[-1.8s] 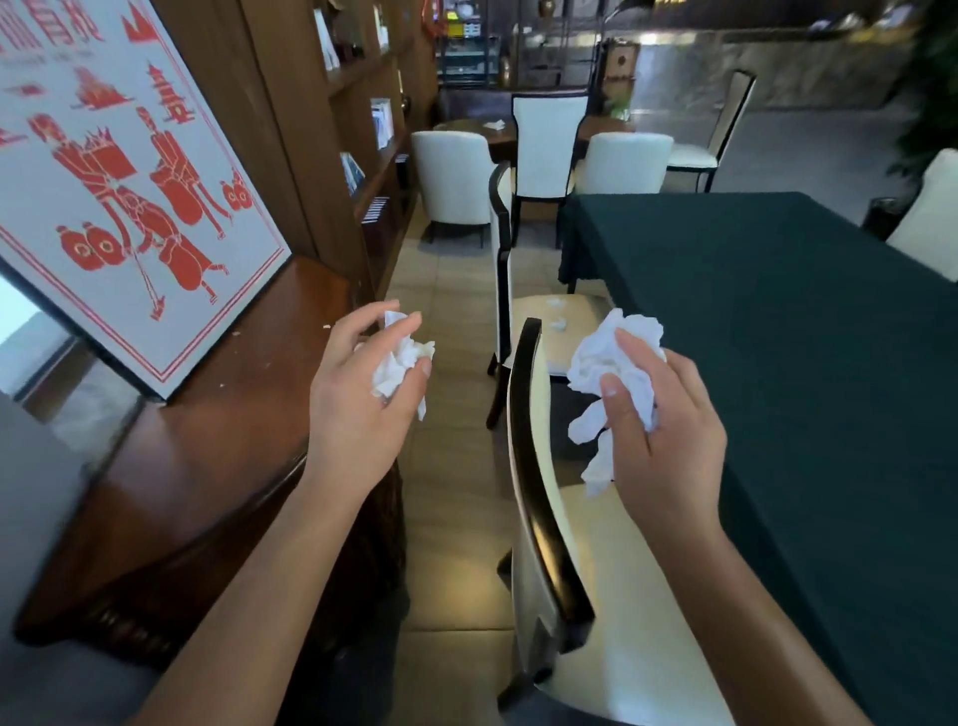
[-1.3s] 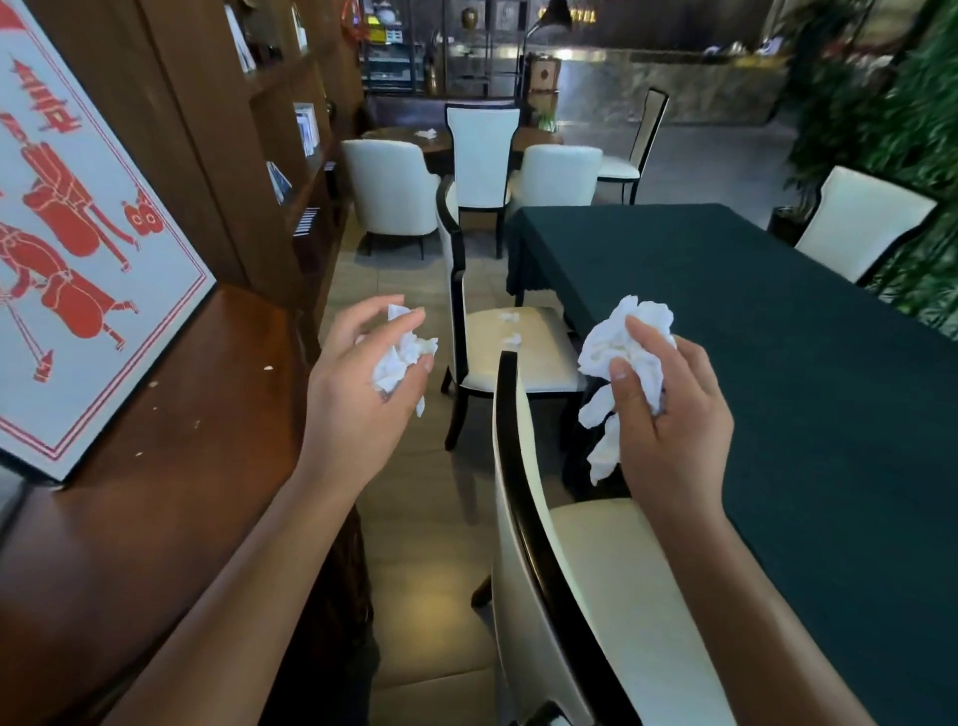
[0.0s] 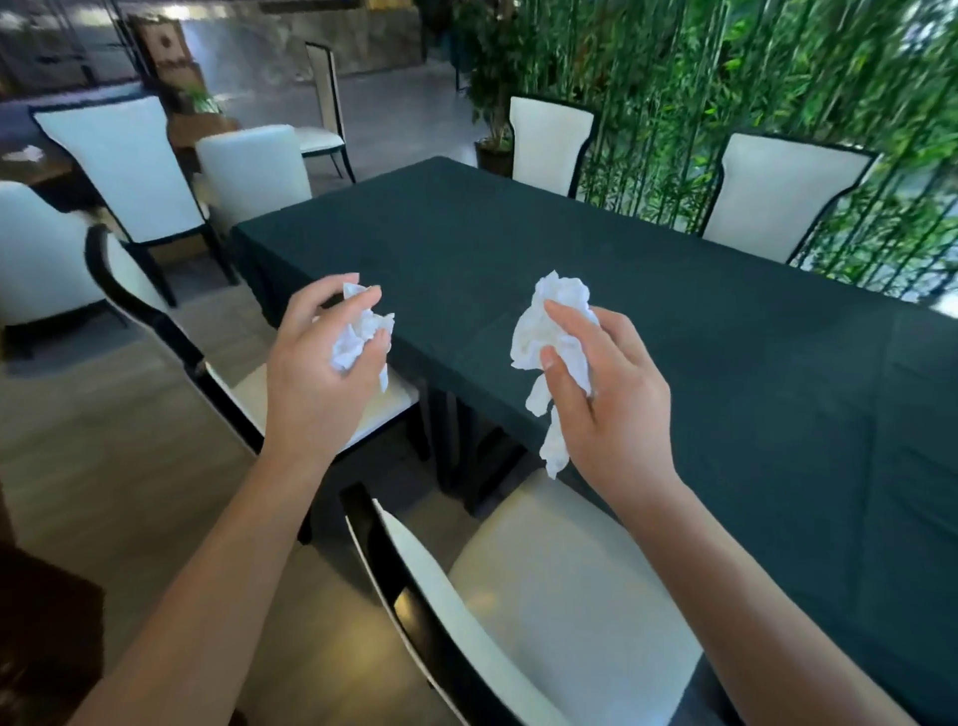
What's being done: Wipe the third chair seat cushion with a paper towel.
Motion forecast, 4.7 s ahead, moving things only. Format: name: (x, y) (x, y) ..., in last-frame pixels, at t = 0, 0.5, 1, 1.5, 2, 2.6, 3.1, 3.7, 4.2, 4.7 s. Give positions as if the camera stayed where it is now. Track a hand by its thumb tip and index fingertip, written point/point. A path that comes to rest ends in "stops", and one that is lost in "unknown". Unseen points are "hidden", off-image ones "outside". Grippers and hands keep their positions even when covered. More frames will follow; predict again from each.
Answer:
small crumpled white paper towel: (361, 335) (468, 320) (460, 354) (564, 429) (667, 415) (516, 325) (430, 308) (452, 288) (376, 236) (272, 217)
large crumpled white paper towel: (551, 344) (630, 383) (638, 439) (804, 583) (948, 628) (626, 389) (546, 362) (631, 369) (455, 275) (317, 206)
left hand: (377, 332)/(374, 295) (480, 324)/(488, 293) (472, 352)/(479, 322) (579, 431)/(601, 403) (692, 423)/(722, 398) (524, 320)/(546, 301) (437, 305)/(456, 285) (461, 288)/(484, 270) (389, 235)/(394, 217) (283, 213)/(281, 184)
right hand: (561, 351)/(552, 309) (637, 398)/(644, 346) (642, 467)/(654, 405) (803, 617)/(824, 551) (950, 652)/outside (631, 412)/(647, 354) (550, 379)/(542, 331) (621, 378)/(623, 345) (452, 280)/(478, 245) (311, 214)/(322, 191)

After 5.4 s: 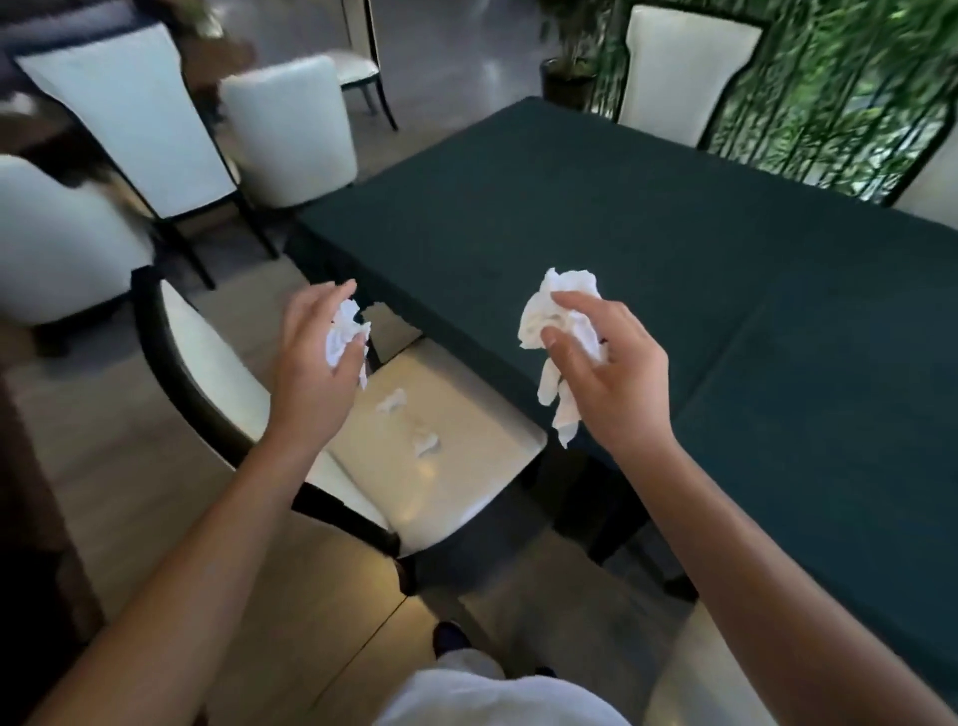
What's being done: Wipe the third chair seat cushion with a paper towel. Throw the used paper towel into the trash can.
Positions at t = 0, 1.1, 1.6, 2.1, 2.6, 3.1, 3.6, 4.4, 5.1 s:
small crumpled white paper towel: (346, 335) (355, 311) (382, 380) (389, 395) (396, 403) (379, 405) (376, 412) (374, 388) (364, 275)
large crumpled white paper towel: (561, 326) (443, 309) (448, 381) (422, 416) (411, 438) (405, 448) (419, 439) (410, 365) (439, 238)
white tissue scrap: (392, 400) (392, 400) (392, 400) (392, 400) (397, 394) (381, 399) (374, 402) (371, 380) (353, 260)
left hand: (354, 333)/(349, 286) (358, 311)/(357, 297) (382, 384)/(387, 374) (384, 399)/(393, 386) (395, 405)/(399, 396) (378, 406)/(381, 402) (378, 412)/(376, 401) (380, 389)/(376, 380) (375, 274)/(357, 257)
right hand: (552, 333)/(553, 299) (439, 305)/(441, 281) (442, 375)/(447, 362) (423, 423)/(426, 405) (409, 448)/(408, 424) (419, 446)/(417, 444) (421, 445)/(416, 429) (413, 369)/(412, 355) (440, 239)/(441, 204)

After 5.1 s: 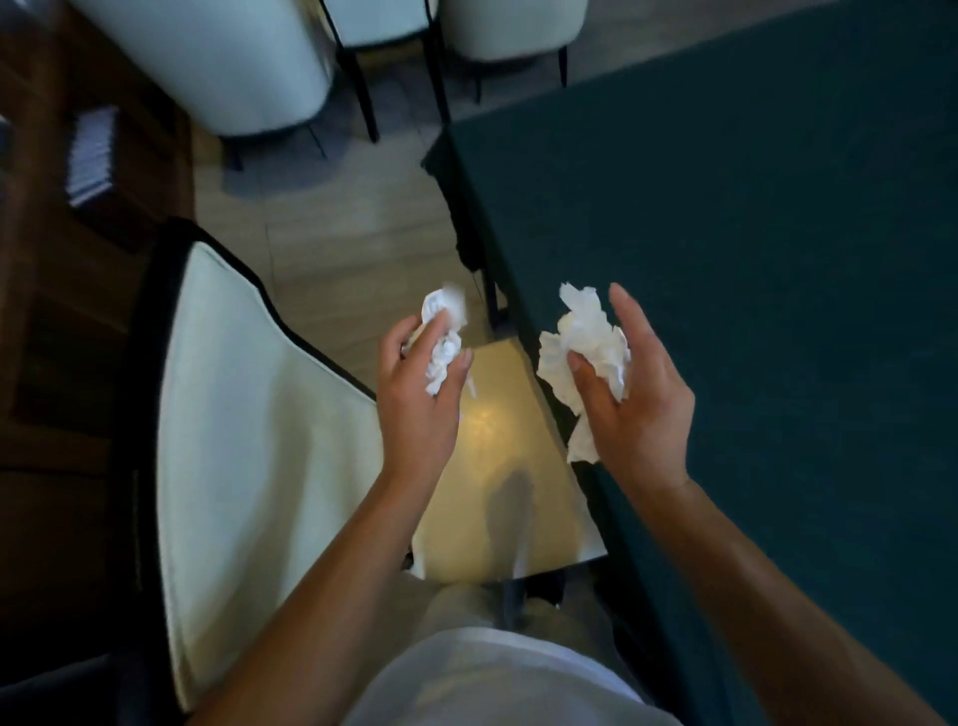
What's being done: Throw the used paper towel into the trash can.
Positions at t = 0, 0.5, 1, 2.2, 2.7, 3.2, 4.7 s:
small crumpled white paper towel: (442, 353) (294, 377) outside outside outside outside outside
large crumpled white paper towel: (584, 356) (490, 363) (160, 535) outside outside outside outside
white tissue scrap: (445, 307) (305, 296) outside outside outside outside outside
left hand: (459, 357)/(445, 319) (319, 371)/(290, 321) outside outside outside outside outside
right hand: (584, 355)/(617, 296) (467, 359)/(480, 321) (118, 543)/(176, 461) outside outside outside outside

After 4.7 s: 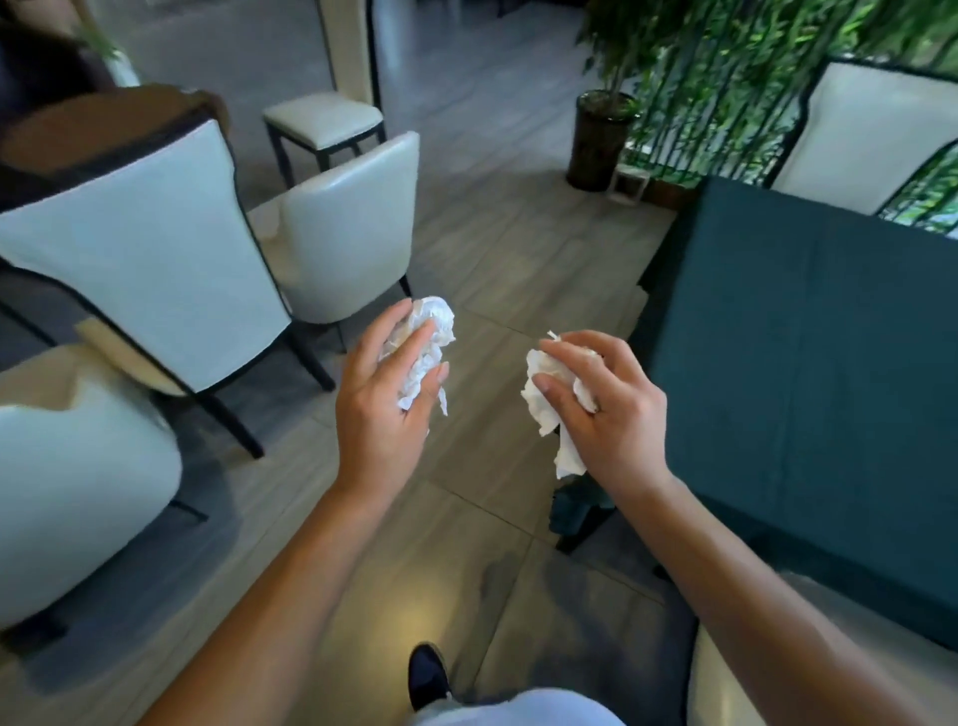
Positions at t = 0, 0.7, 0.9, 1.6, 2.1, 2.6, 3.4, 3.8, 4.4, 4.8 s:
small crumpled white paper towel: (421, 359) (514, 210) (531, 196) (593, 121) (675, 130) (710, 165) (610, 295) (588, 336) (568, 356) (561, 365)
large crumpled white paper towel: (555, 395) (613, 241) (616, 223) (665, 147) (727, 143) (716, 168) (602, 302) (580, 344) (568, 368) (567, 373)
white tissue scrap: (434, 314) (536, 161) (552, 151) (615, 80) (701, 95) (734, 132) (633, 280) (607, 328) hidden hidden
left hand: (436, 359)/(427, 326) (531, 194)/(531, 171) (544, 179)/(548, 159) (602, 104)/(611, 87) (681, 113)/(694, 100) (710, 138)/(729, 134) (622, 274)/(628, 281) (599, 322)/(603, 328) (588, 352)/(585, 353) (587, 361)/(581, 361)
right hand: (549, 370)/(551, 346) (618, 210)/(625, 198) (619, 195)/(626, 185) (675, 122)/(686, 118) (745, 117)/(753, 123) (738, 147)/(745, 157) (624, 297)/(626, 304) (598, 343)/(598, 350) (585, 376)/(580, 381) (583, 381)/(578, 386)

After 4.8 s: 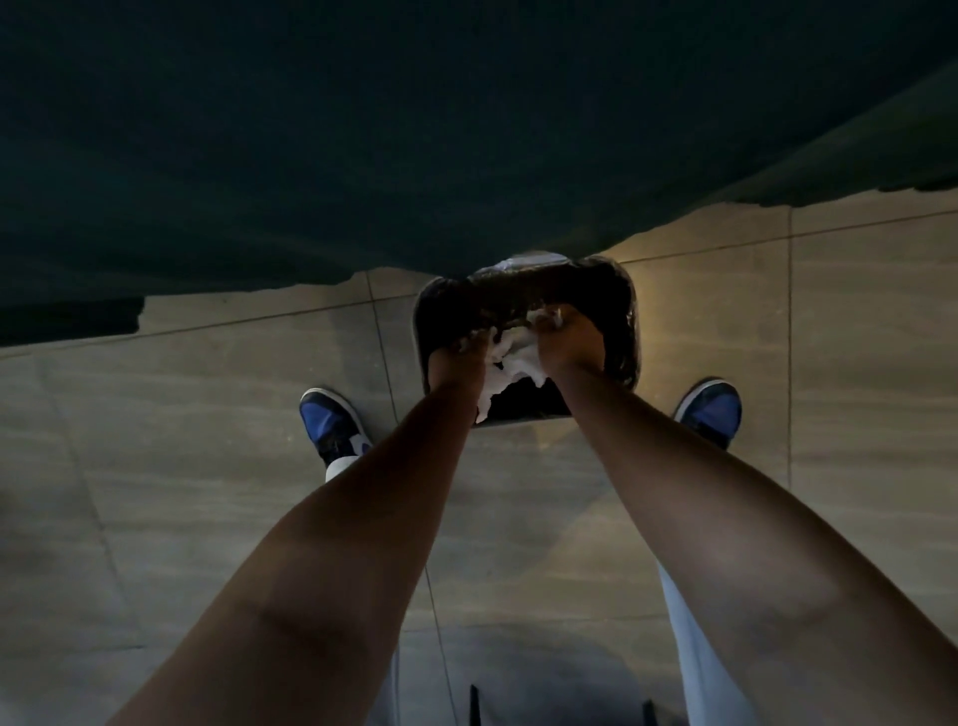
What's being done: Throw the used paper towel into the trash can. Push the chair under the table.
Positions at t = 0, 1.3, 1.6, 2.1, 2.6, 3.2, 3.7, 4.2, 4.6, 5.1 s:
small crumpled white paper towel: (488, 377) (492, 347) (492, 347) (492, 347) (492, 347) hidden hidden hidden hidden hidden
large crumpled white paper towel: (519, 355) (532, 336) (532, 336) (532, 336) (532, 336) hidden hidden hidden hidden hidden
left hand: (486, 332)/(475, 346) (456, 354)/(442, 332) (314, 479)/(321, 415) unknown
right hand: (542, 312)/(546, 316) (538, 351)/(545, 312) (517, 449)/(519, 351) unknown

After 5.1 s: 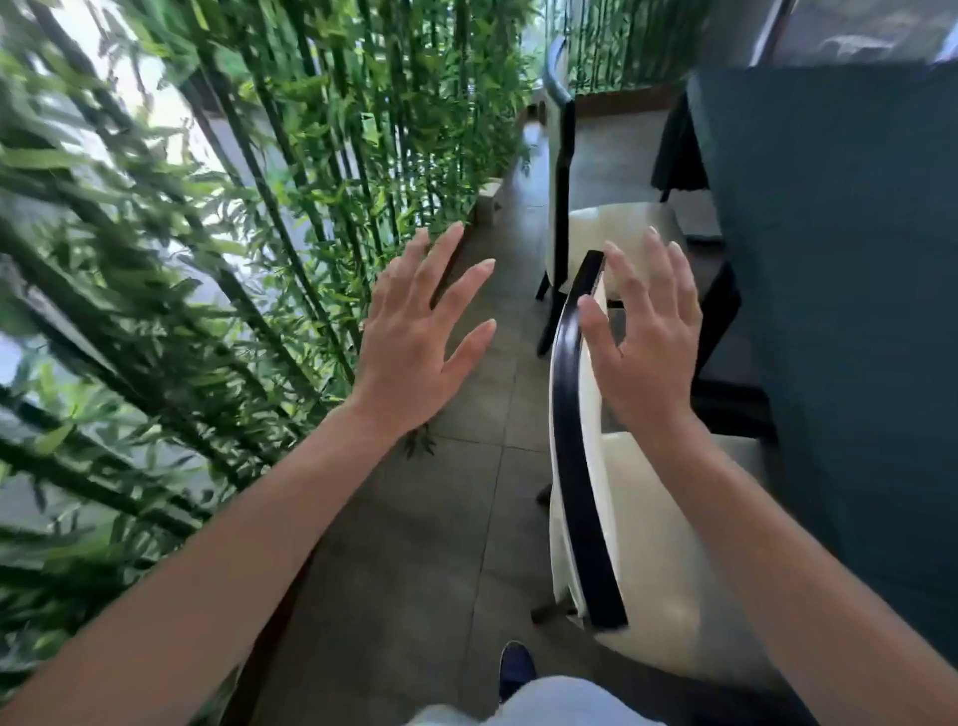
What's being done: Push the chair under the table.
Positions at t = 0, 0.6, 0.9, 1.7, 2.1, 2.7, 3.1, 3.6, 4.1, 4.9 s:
cream high-backed chair with black frame: (599, 486) (599, 486) (599, 486) (599, 486) (599, 486) (599, 486) (599, 486) (599, 486) (682, 452) (719, 472)
left hand: (487, 314)/(480, 260) (549, 240)/(563, 203) (590, 245)/(617, 213) (563, 316)/(598, 312) (575, 317)/(599, 320) (597, 298)/(626, 306) (616, 325)/(641, 330) (663, 325)/(690, 329) (713, 290)/(742, 300) (759, 310)/(785, 316)
right hand: (592, 291)/(616, 244) (632, 224)/(673, 196) (668, 265)/(728, 248) (558, 410)/(601, 425) (562, 411)/(598, 426) (585, 383)/(619, 395) (608, 412)/(650, 432) (666, 416)/(712, 434) (713, 383)/(753, 397) (771, 409)/(820, 430)

